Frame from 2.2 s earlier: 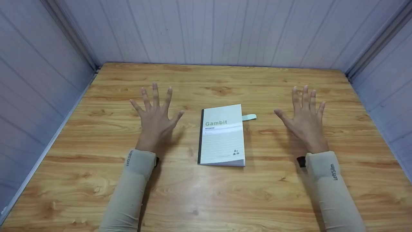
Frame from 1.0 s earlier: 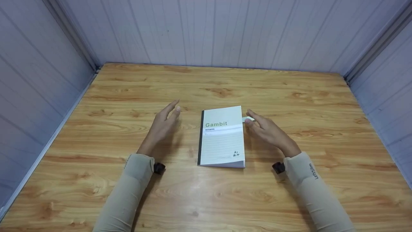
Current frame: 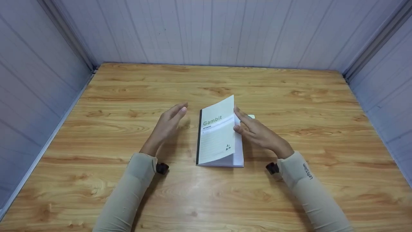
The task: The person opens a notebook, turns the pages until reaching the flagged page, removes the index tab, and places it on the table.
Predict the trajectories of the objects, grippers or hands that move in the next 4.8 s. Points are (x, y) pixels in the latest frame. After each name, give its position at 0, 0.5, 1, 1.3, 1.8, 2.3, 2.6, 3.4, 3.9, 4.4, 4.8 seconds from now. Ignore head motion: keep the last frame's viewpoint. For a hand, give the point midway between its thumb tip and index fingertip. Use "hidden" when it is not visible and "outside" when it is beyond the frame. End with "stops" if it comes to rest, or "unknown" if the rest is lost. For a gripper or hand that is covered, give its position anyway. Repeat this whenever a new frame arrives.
white Gambit notebook: (220, 136) (219, 136) (218, 136) (217, 136) (214, 134) (206, 133) (202, 132) (209, 128) stops
left hand: (184, 104) (188, 102) (192, 100) (198, 107) (193, 112) (185, 117) (179, 127) (180, 135) (180, 135) unknown
right hand: (233, 116) (220, 121) (205, 128) (203, 131) (211, 137) (219, 147) (223, 144) (233, 139) unknown

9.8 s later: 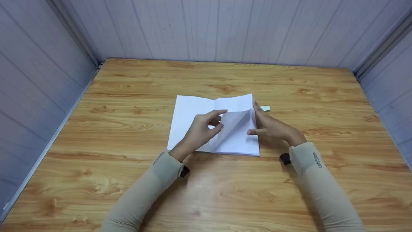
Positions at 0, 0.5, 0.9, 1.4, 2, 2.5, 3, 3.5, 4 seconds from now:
left hand: (223, 117) (208, 112) (198, 112) (195, 113) (195, 117) (193, 126) (192, 134) stops
right hand: (248, 115) (244, 123) (243, 131) (243, 135) (243, 138) (243, 138) (245, 134) stops

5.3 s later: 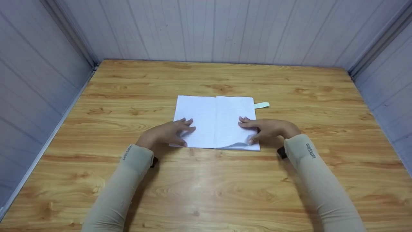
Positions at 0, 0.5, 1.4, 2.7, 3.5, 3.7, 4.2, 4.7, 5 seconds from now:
left hand: (188, 136) (191, 133) (224, 130) (240, 138) (237, 124) (234, 119) (222, 108) (209, 108) (205, 108)
right hand: (241, 132) (241, 132) (241, 131) (241, 131) (251, 116) (252, 113) (249, 117) (244, 126) (245, 127)

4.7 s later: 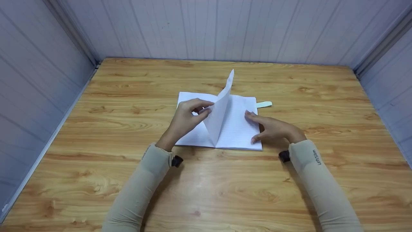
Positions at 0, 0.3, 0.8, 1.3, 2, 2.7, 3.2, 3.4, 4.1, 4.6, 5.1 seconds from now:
left hand: (210, 107) (206, 107) (201, 111) (195, 122) (189, 130) stops

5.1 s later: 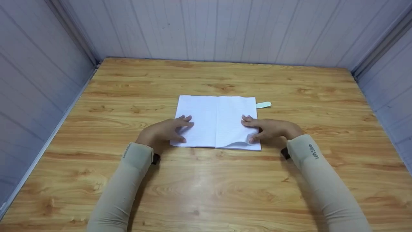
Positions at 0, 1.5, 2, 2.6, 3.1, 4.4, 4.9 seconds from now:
left hand: (188, 130) (236, 134) (244, 137) (241, 136) (241, 135) (217, 108) (206, 107)
right hand: (243, 130) (242, 129) (242, 129) (242, 129) (245, 129) (251, 118) (248, 121)

